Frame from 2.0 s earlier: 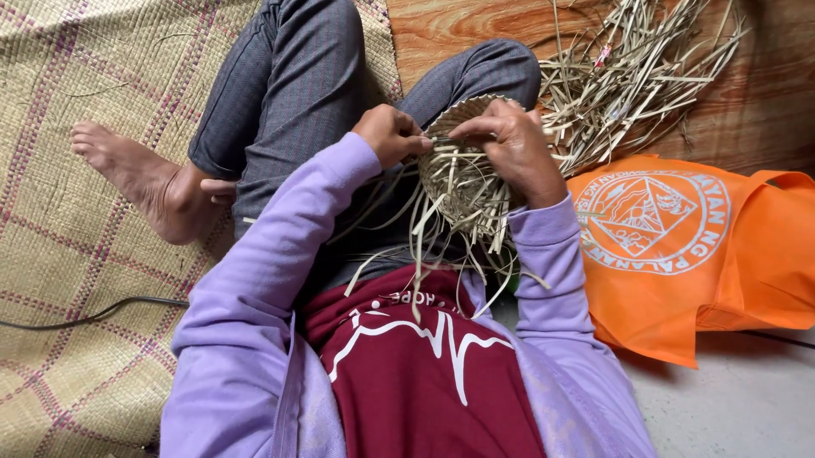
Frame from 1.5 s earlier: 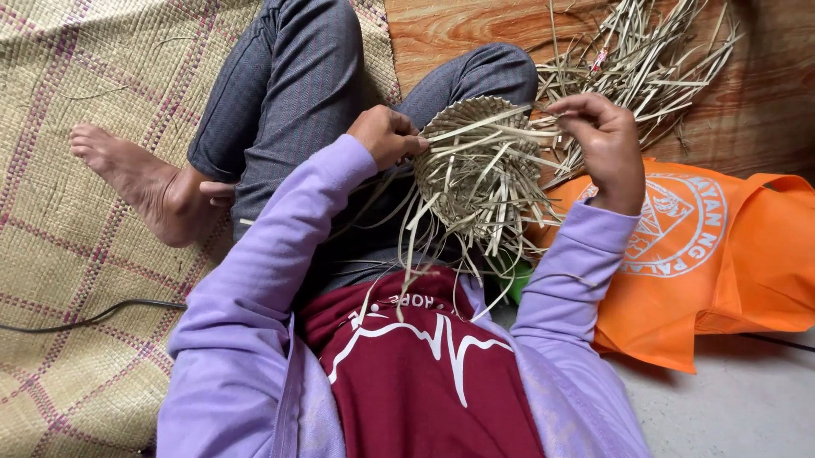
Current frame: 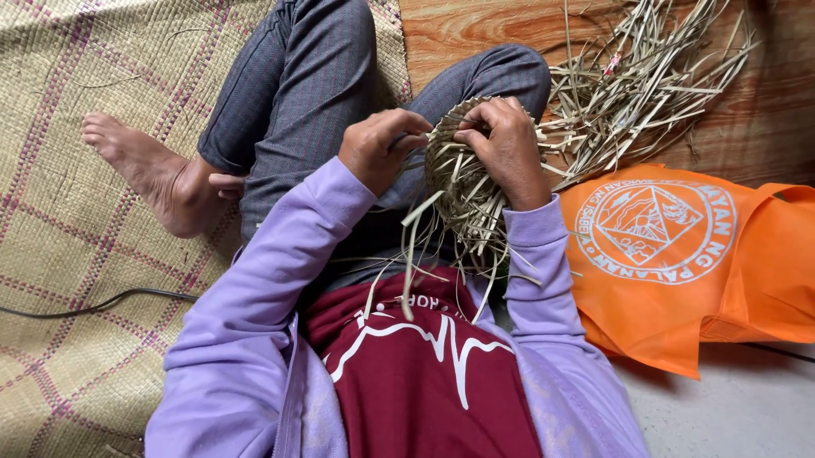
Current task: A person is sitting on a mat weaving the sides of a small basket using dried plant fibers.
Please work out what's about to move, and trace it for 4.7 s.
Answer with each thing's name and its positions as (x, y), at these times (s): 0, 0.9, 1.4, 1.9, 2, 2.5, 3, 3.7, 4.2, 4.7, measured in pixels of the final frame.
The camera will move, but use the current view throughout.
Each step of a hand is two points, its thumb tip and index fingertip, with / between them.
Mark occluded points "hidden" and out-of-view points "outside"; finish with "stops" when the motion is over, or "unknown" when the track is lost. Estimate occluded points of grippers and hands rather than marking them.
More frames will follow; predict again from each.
thin metal weaving pick: hidden hidden hidden hidden hidden (450, 133) (466, 136) (481, 138) hidden hidden
left hand: (431, 136)/(431, 128) (428, 141)/(431, 90) (443, 137)/(429, 133) (436, 132)/(426, 127) (436, 134)/(424, 129) (440, 134)/(425, 128) (440, 128)/(429, 127) (441, 128)/(428, 128) (406, 112)/(423, 125) (432, 129)/(427, 135)
right hand: (454, 135)/(465, 129) (465, 135)/(473, 131) (458, 139)/(464, 133) (543, 142)/(544, 142) (553, 120)/(557, 112) (452, 137)/(461, 134) (461, 139)/(473, 138) (475, 146)/(486, 141) (479, 142)/(487, 140) (510, 125)/(535, 95)

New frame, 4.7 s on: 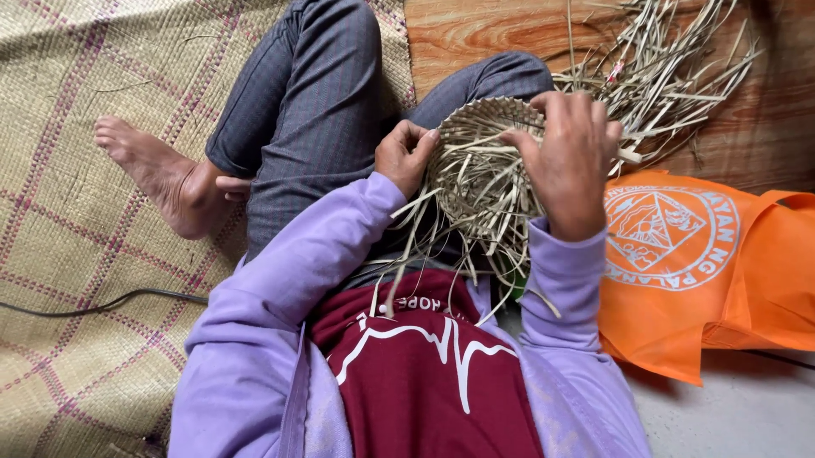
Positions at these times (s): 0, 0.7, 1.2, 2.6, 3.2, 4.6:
left hand: (434, 136)/(429, 142) (444, 143)/(441, 138) (449, 156)/(444, 140) (410, 164)/(399, 163) (417, 148)/(425, 146) (427, 152)/(427, 142)
right hand: (510, 133)/(535, 104) (475, 146)/(472, 143) (470, 139)/(468, 143) (459, 149)/(460, 140) (463, 149)/(462, 143) (459, 143)/(460, 135)

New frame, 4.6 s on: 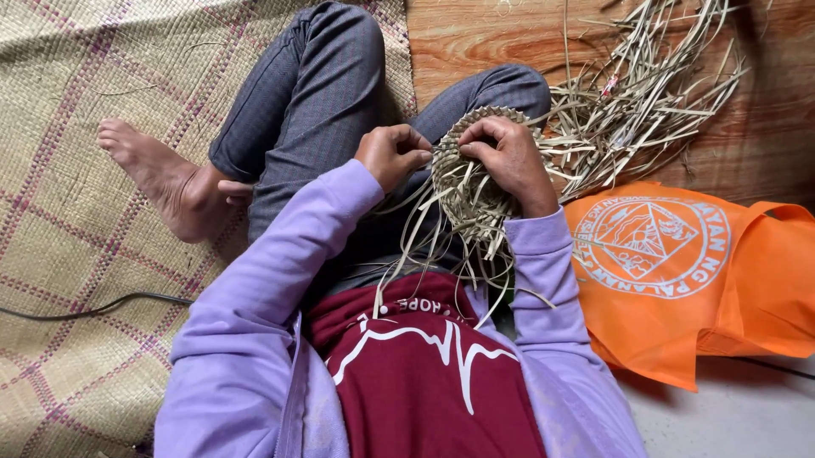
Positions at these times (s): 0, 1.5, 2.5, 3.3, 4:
left hand: (428, 160)/(428, 150) (435, 160)/(445, 137) (442, 145)/(437, 144) (430, 164)/(427, 158) (422, 163)/(441, 146)
right hand: (460, 152)/(461, 144) (457, 161)/(459, 156) (461, 155)/(456, 155) (649, 100)/(649, 102) (457, 154)/(470, 148)

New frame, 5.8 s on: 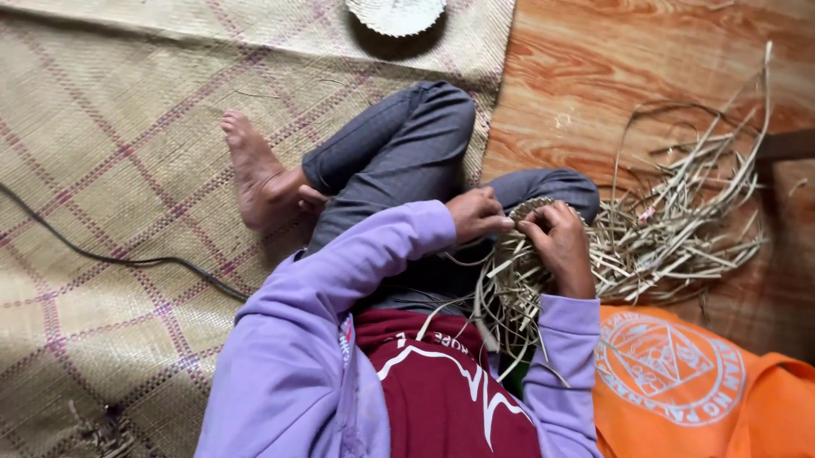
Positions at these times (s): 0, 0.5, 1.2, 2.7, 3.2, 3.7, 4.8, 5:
small woven fiber basket: (535, 248) (535, 251) (549, 260) (536, 241) (534, 240) (534, 241) (539, 239) (555, 238)
left hand: (509, 225)/(500, 225) (518, 227)/(519, 230) (509, 234)/(492, 225) (505, 220)/(497, 210) (510, 219)/(499, 211) (508, 217)/(499, 210) (498, 200)/(502, 207) (490, 193)/(499, 205)
right hand: (519, 226)/(529, 225) (518, 229)/(528, 227) (527, 237)/(537, 234) (543, 227)/(546, 230) (519, 215)/(530, 221) (529, 222)/(540, 227) (553, 209)/(548, 214) (624, 202)/(612, 199)

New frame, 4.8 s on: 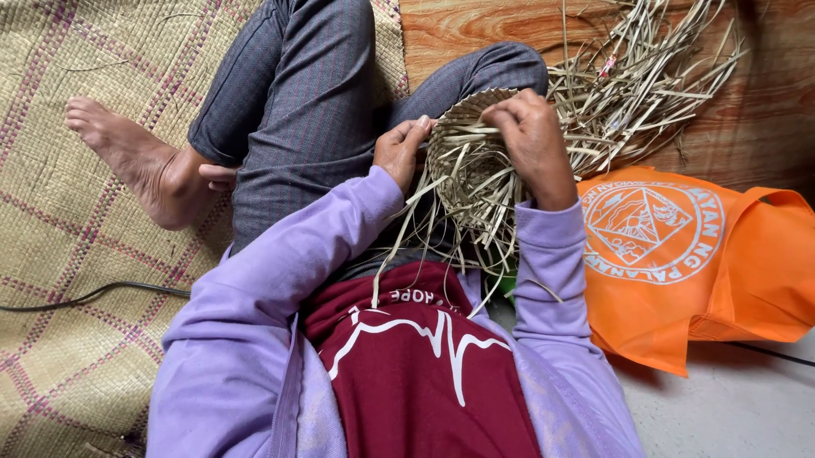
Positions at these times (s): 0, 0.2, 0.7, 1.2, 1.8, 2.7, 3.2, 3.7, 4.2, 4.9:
left hand: (428, 118)/(436, 124) (414, 115)/(431, 123) (424, 165)/(422, 133) (425, 126)/(431, 120) (431, 133)/(431, 129) (431, 130)/(433, 129) (428, 128)/(427, 133) (429, 130)/(428, 135) (428, 126)/(427, 137) (433, 180)/(429, 154)
right hand: (490, 114)/(486, 120) (561, 95)/(548, 93) (439, 153)/(436, 148) (438, 152)/(442, 151) (423, 158)/(439, 136) (424, 143)/(440, 137) (431, 134)/(436, 137) (436, 129)/(442, 139) (426, 150)/(435, 145) (426, 157)/(442, 148)

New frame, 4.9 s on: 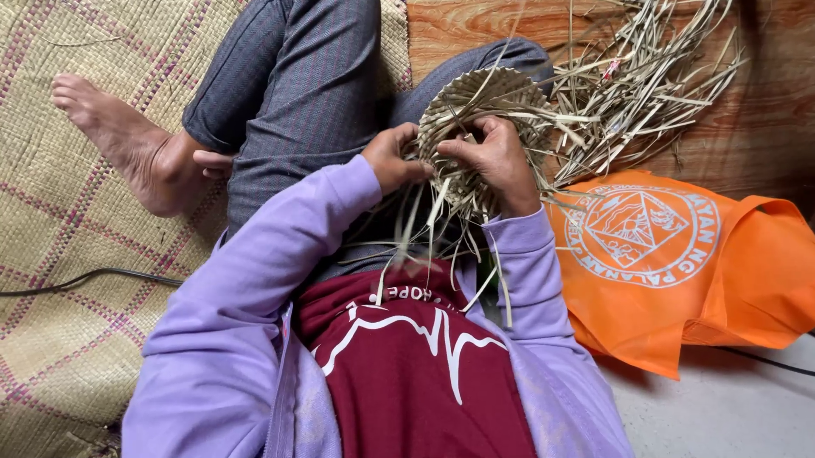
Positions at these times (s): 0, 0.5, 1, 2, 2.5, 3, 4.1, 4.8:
small woven fiber basket: (484, 137) (495, 141) (495, 140) (497, 137) stops
left hand: (438, 171)/(435, 144) (445, 154)/(435, 139) (430, 145)/(425, 160) (441, 150)/(438, 150) (445, 150)/(443, 150) (439, 149)/(438, 145) (443, 142)/(442, 141) (445, 141)/(444, 141)
right hand: (434, 146)/(450, 138) (449, 126)/(455, 132) (461, 118)/(470, 123) (444, 132)/(457, 136) (446, 131)/(458, 133) (441, 132)/(464, 137) (457, 122)/(463, 125) (453, 129)/(460, 123)

